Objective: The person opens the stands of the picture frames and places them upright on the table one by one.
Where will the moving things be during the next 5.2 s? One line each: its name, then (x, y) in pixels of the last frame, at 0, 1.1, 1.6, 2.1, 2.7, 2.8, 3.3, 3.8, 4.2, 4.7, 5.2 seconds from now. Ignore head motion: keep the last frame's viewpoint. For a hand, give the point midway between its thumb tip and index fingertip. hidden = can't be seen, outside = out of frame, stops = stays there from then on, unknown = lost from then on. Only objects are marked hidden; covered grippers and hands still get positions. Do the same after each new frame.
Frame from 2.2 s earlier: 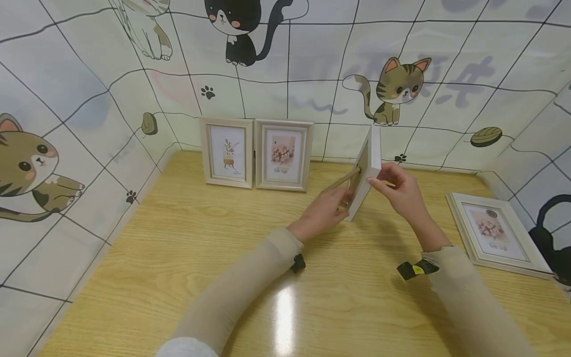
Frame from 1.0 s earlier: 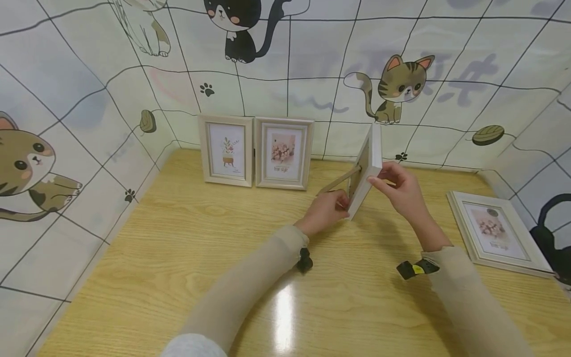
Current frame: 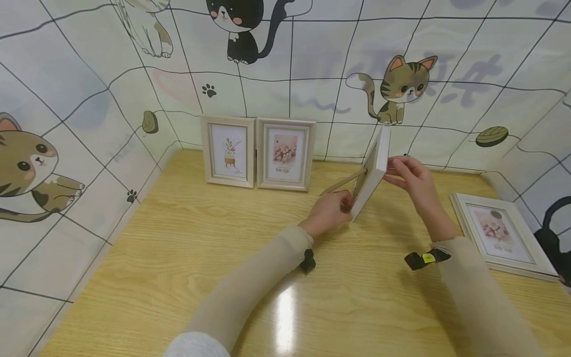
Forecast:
white picture frame with vase print: (371, 172) (371, 172) (371, 172) (373, 173) (372, 161) (370, 159) (359, 152) (354, 153) (351, 154) stops
left hand: (354, 213) (355, 212) (354, 212) (354, 212) (347, 193) (344, 190) (336, 185) (334, 188) (334, 189) (335, 190) (341, 192)
right hand: (394, 162) (379, 173) (373, 176) (372, 176) (384, 169) (385, 168) (380, 168) (376, 171) (375, 172) (373, 174) (377, 172)

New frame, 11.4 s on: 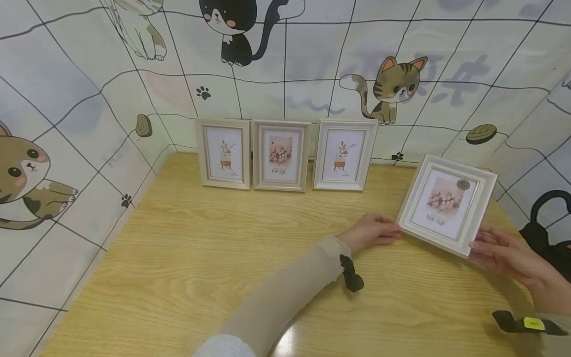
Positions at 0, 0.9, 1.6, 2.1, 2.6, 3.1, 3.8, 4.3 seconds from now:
white picture frame with pink flower print and round sticker: (446, 203) (438, 194) (427, 183) (419, 184) (415, 183) (414, 181) (418, 184) (419, 186)
left hand: (403, 227) (394, 223) (393, 208) (389, 208) (387, 212) (389, 213) (393, 212) (387, 199)

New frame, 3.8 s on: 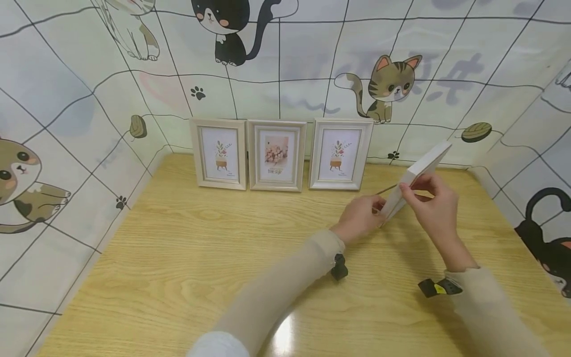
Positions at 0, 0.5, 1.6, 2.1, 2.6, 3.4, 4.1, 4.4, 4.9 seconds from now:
left hand: (389, 211) (383, 198) (375, 198) (368, 190) (371, 191) (383, 208) (382, 220) stops
right hand: (411, 185) (416, 188) (413, 191) (411, 193) (410, 192) (409, 191) (409, 191) (409, 191) (424, 186)

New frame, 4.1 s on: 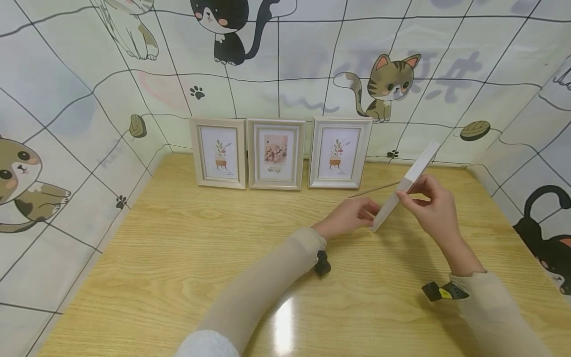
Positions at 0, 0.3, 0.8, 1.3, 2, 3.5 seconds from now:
white picture frame with pink flower print and round sticker: (405, 186) (405, 186) (409, 187) (409, 187) (412, 189) (401, 158)
left hand: (381, 218) (381, 220) (380, 221) (381, 221) (383, 222) (360, 207)
right hand: (408, 190) (408, 189) (423, 185) (423, 189) (416, 193) (425, 176)

